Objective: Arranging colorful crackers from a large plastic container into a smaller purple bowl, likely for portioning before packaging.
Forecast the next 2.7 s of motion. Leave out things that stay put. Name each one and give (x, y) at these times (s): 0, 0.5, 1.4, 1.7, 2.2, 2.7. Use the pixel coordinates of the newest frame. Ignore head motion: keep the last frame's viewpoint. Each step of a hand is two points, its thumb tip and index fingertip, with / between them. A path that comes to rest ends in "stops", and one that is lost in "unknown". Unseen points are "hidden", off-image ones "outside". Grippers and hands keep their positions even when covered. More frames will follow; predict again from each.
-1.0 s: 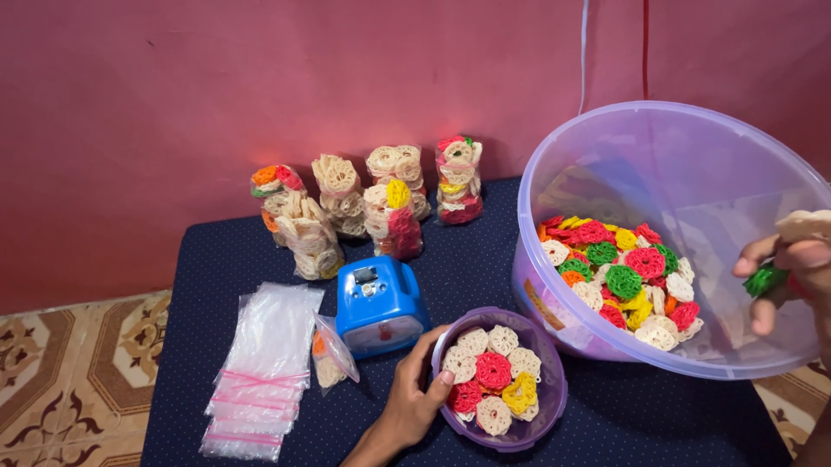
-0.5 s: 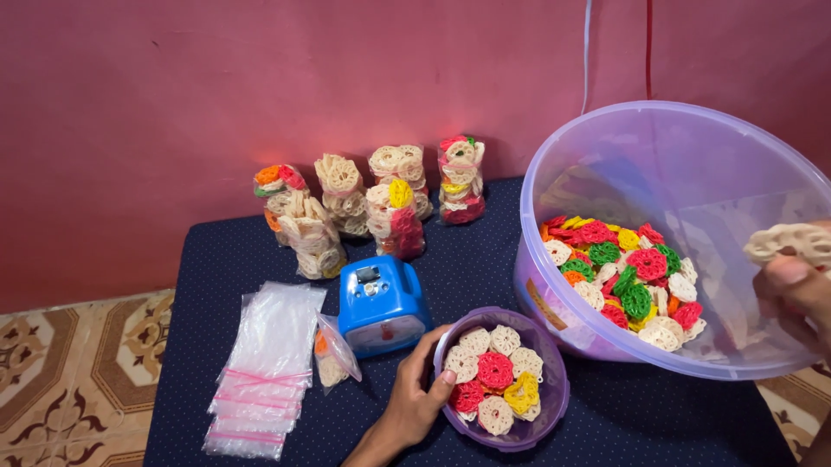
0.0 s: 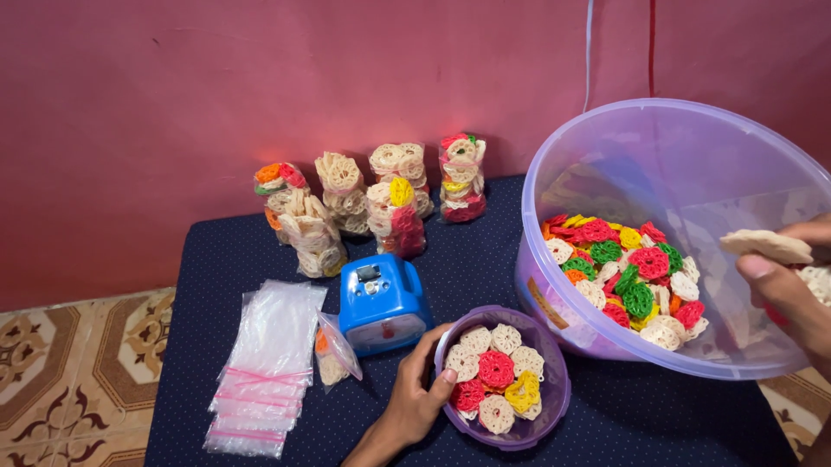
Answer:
handful of cream crackers: (776, 252) (734, 275) (734, 263) (734, 259) stops
red cracker: (776, 315) (753, 290) (733, 332) (710, 331) (695, 310) (695, 310)
right hand: (747, 262)/(752, 252) (698, 282)/(703, 268) (718, 267)/(722, 246) (702, 269)/(715, 249) (701, 260)/(718, 241) (701, 260)/(721, 247)

